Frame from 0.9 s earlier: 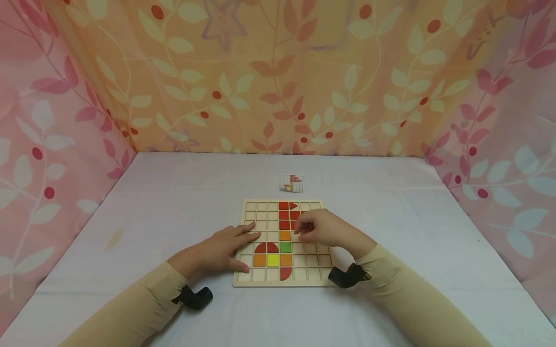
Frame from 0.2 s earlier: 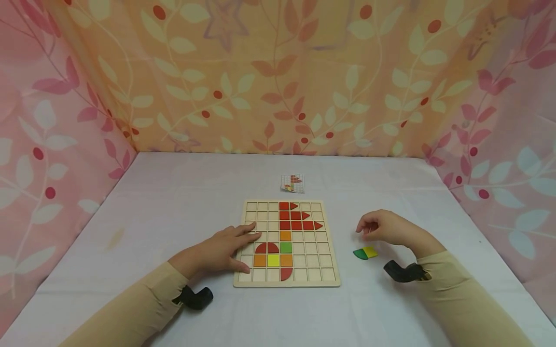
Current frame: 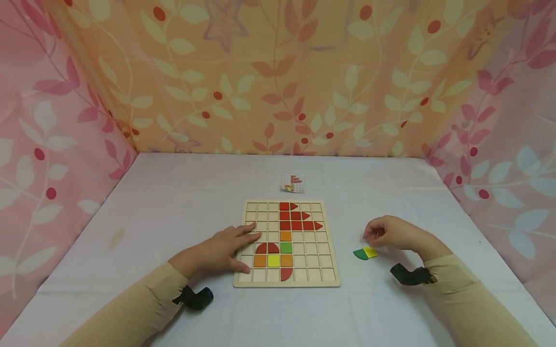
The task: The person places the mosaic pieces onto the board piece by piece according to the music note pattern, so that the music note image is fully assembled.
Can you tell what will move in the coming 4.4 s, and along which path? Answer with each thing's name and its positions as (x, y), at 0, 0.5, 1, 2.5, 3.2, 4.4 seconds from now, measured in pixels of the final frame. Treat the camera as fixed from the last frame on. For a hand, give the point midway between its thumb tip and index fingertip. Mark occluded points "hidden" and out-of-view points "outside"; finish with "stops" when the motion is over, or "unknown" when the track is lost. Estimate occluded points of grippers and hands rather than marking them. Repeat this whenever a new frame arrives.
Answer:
yellow square mosaic tile: (370, 252) (370, 252) (371, 255) (280, 268) (273, 272) (273, 275)
right hand: (367, 245) (372, 254) (373, 254) (279, 267) (272, 271) (286, 258)

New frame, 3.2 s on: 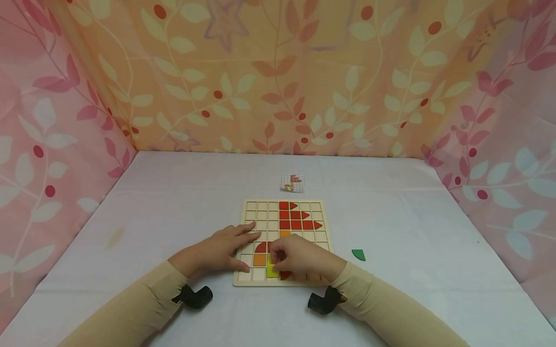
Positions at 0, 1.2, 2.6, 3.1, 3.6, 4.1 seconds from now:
green quarter-circle mosaic tile: (359, 254) (359, 254) (358, 254) (342, 248) (296, 252) (269, 268)
right hand: (272, 270) (286, 258) (362, 257) (343, 246) (296, 252) (267, 266)

